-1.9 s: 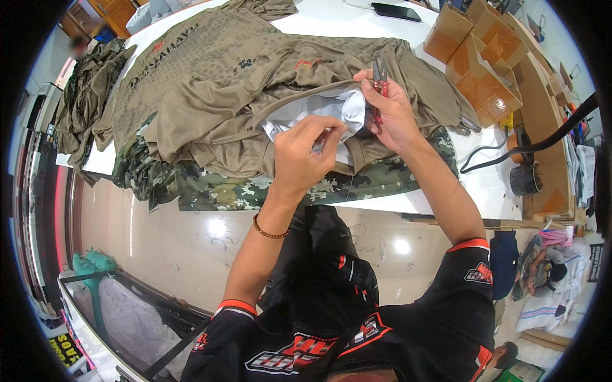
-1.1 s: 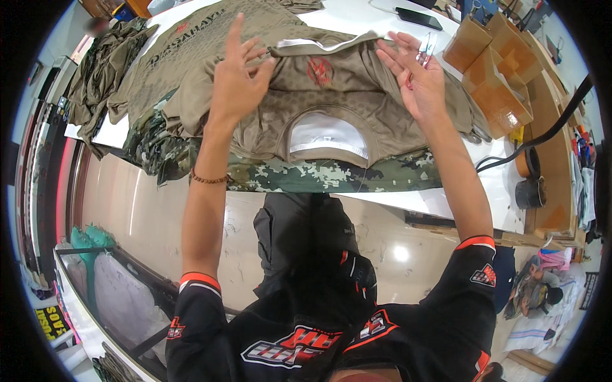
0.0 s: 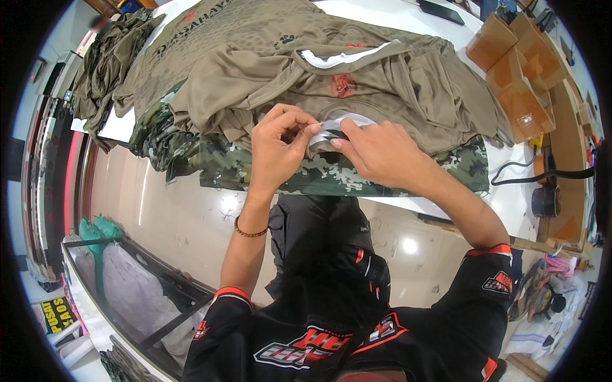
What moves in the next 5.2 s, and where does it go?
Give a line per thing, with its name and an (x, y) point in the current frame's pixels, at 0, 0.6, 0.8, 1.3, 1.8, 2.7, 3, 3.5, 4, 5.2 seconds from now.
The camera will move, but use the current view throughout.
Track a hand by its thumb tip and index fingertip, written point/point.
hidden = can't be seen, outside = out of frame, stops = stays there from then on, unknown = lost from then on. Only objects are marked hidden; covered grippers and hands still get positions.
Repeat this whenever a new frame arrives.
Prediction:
red-handled thread snips: (338, 135) (329, 136) (340, 126) (370, 101) (350, 159) (340, 151) (330, 144) (327, 144) (322, 144) (424, 146)
khaki jersey with white inside: (337, 127) (335, 127) (339, 132) (347, 135) (336, 130) (332, 130) (334, 129) (335, 128) (334, 128) (348, 130)
left hand: (318, 126)/(314, 124) (313, 122)/(310, 119) (230, 137)/(229, 135) (232, 155)/(228, 152) (295, 128)/(288, 133) (309, 156)/(296, 145) (301, 150)/(293, 146) (305, 152)/(297, 148) (294, 146)/(287, 147) (391, 171)/(388, 153)
right hand: (338, 146)/(352, 137) (332, 143)/(343, 136) (344, 124)/(354, 128) (371, 92)/(368, 118) (353, 162)/(334, 145) (335, 166)/(342, 146) (329, 157)/(343, 141) (329, 155)/(345, 143) (327, 155)/(339, 145) (407, 143)/(413, 143)

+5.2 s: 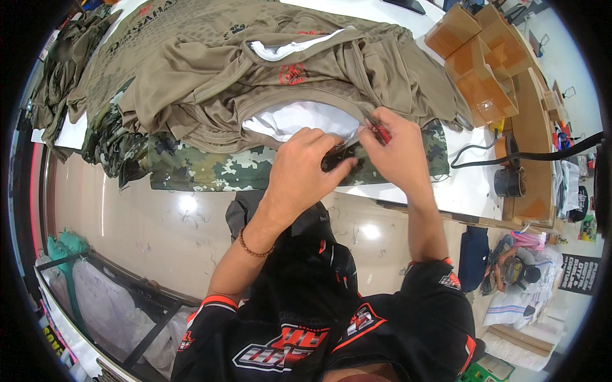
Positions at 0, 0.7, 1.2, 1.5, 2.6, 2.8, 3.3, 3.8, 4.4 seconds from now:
red-handled thread snips: (380, 133) (393, 137) (392, 139) (363, 172) (385, 120) (381, 120) (400, 89) (407, 77) (374, 76)
khaki jersey with white inside: (299, 119) (302, 115) (299, 117) (298, 119) (299, 122) (305, 121) (313, 82) (312, 80) (319, 89)
left hand: (346, 160)/(342, 141) (351, 143)/(340, 141) (342, 136)/(336, 139) (343, 140)/(336, 142) (239, 113)/(231, 99) (253, 117)/(246, 104) (235, 58)/(238, 68) (238, 60)/(237, 68) (283, 83)/(270, 69)
right hand: (361, 130)/(369, 130) (371, 129)/(376, 130) (373, 130)/(371, 131) (376, 150)/(351, 170) (357, 119)/(365, 114) (363, 122)/(369, 117) (392, 74)/(390, 87) (393, 68)/(394, 81) (367, 75)/(369, 68)

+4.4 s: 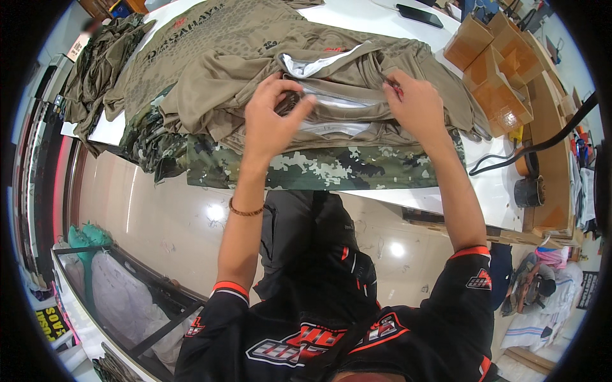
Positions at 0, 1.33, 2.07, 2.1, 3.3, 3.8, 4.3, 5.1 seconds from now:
red-handled thread snips: (395, 89) (403, 78) (400, 92) (401, 91) (343, 133) (346, 133) (342, 134) (335, 136)
khaki jersey with white inside: (344, 101) (340, 98) (329, 96) (329, 95) (334, 91) stops
khaki jersey with white inside: (335, 130) (335, 130) (335, 130) (335, 130) (322, 133) stops
left hand: (312, 95)/(300, 83) (336, 121)/(336, 113) (223, 135)/(215, 118) (246, 132)/(241, 116) (311, 143)/(311, 133) (313, 142)/(315, 135) (311, 126)/(306, 129) (312, 122)/(306, 128)
right hand: (388, 88)/(390, 81) (400, 71)/(394, 83) (380, 88)/(396, 92) (380, 87)/(396, 91) (336, 140)/(342, 131) (337, 140)/(345, 136) (334, 141)/(347, 138) (331, 142)/(344, 138)

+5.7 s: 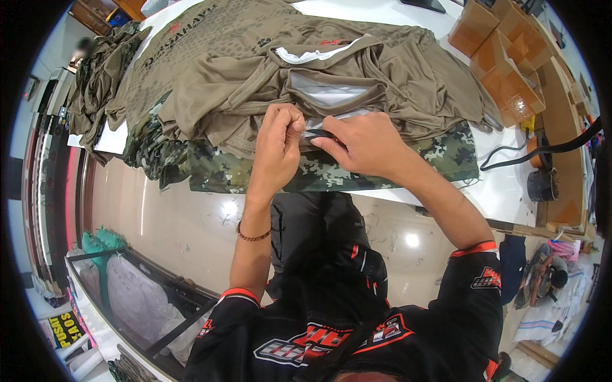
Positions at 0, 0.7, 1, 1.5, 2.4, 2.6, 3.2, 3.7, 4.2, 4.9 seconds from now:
red-handled thread snips: (324, 134) (337, 125) (363, 121) (345, 155) (374, 87) (375, 86) (373, 90) (339, 119) (328, 118) (324, 119)
khaki jersey with white inside: (315, 129) (313, 129) (320, 129) (327, 130) (322, 114) (322, 105) (318, 111) (310, 115) stops
left hand: (302, 121)/(300, 124) (257, 122)/(269, 125) (154, 191)/(147, 196) (289, 129)/(279, 115) (272, 105)/(269, 109) (260, 93)/(263, 93) (254, 107)/(256, 100) (289, 124)/(281, 101) (296, 128)/(287, 104) (295, 129)/(288, 105)
right hand: (319, 143)/(338, 134) (324, 132)/(337, 126) (330, 133)/(340, 117) (343, 157)/(326, 148) (354, 96)/(352, 84) (356, 89)/(362, 86) (353, 92)/(359, 87) (323, 122)/(329, 110) (317, 129)/(322, 113) (320, 128)/(321, 113)

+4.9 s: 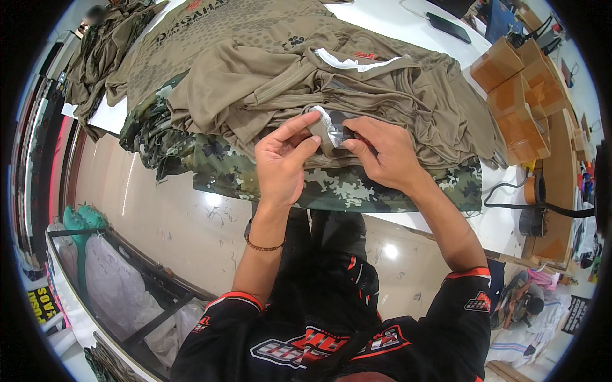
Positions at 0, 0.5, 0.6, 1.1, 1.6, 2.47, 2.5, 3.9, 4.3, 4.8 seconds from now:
red-handled thread snips: (350, 136) (347, 136) (347, 137) (347, 137) (347, 136) (464, 140) (468, 135) (407, 163) (429, 164) (420, 152)
khaki jersey with white inside: (331, 128) (330, 129) (330, 129) (330, 127) (331, 127) (364, 138) (364, 138) (341, 134) (355, 138) (360, 135)
left hand: (319, 141)/(314, 113) (321, 144)/(318, 115) (321, 143)/(318, 115) (320, 142)/(319, 114) (322, 143)/(320, 115) (328, 137)/(331, 118) (333, 139)/(341, 121) (389, 145)/(390, 141) (287, 142)/(290, 150) (300, 140)/(299, 125)
right hand: (345, 144)/(347, 128) (342, 146)/(345, 128) (342, 147)/(346, 128) (341, 146)/(347, 130) (342, 146)/(348, 131) (464, 116)/(454, 127) (458, 120)/(449, 132) (404, 171)/(415, 165) (406, 167)/(412, 150) (401, 144)/(412, 144)

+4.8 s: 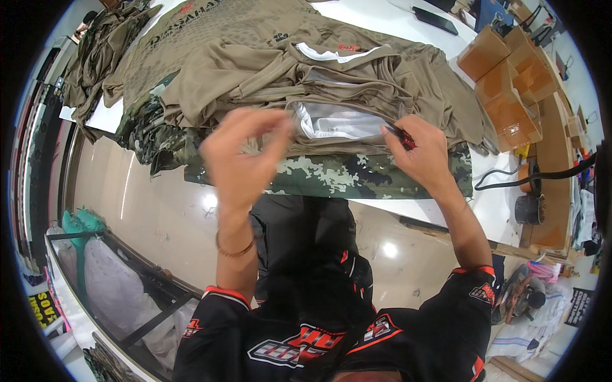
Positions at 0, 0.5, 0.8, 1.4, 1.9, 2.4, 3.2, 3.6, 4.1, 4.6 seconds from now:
red-handled thread snips: (404, 138) (411, 138) (408, 138) (425, 128) (434, 123) (429, 118) (432, 115) (430, 118) (428, 122) (427, 124)
khaki jersey with white inside: (342, 123) (346, 123) (342, 126) (350, 112) (347, 106) (340, 112) (348, 114) (339, 114) stops
left hand: (283, 128)/(281, 113) (301, 113)/(304, 106) (188, 119)/(175, 103) (290, 109)/(280, 105) (258, 88)/(266, 86) (259, 88)/(269, 83) (281, 91)/(280, 88) (395, 130)/(390, 117) (385, 124)/(380, 122) (390, 128)/(385, 124)
right hand: (385, 131)/(396, 131) (393, 136)/(404, 137) (396, 136)/(400, 130) (421, 102)/(416, 103) (430, 103)/(428, 102) (410, 110)/(420, 100) (418, 103)/(426, 103) (414, 104)/(421, 107) (404, 109)/(413, 114) (402, 113)/(409, 118)

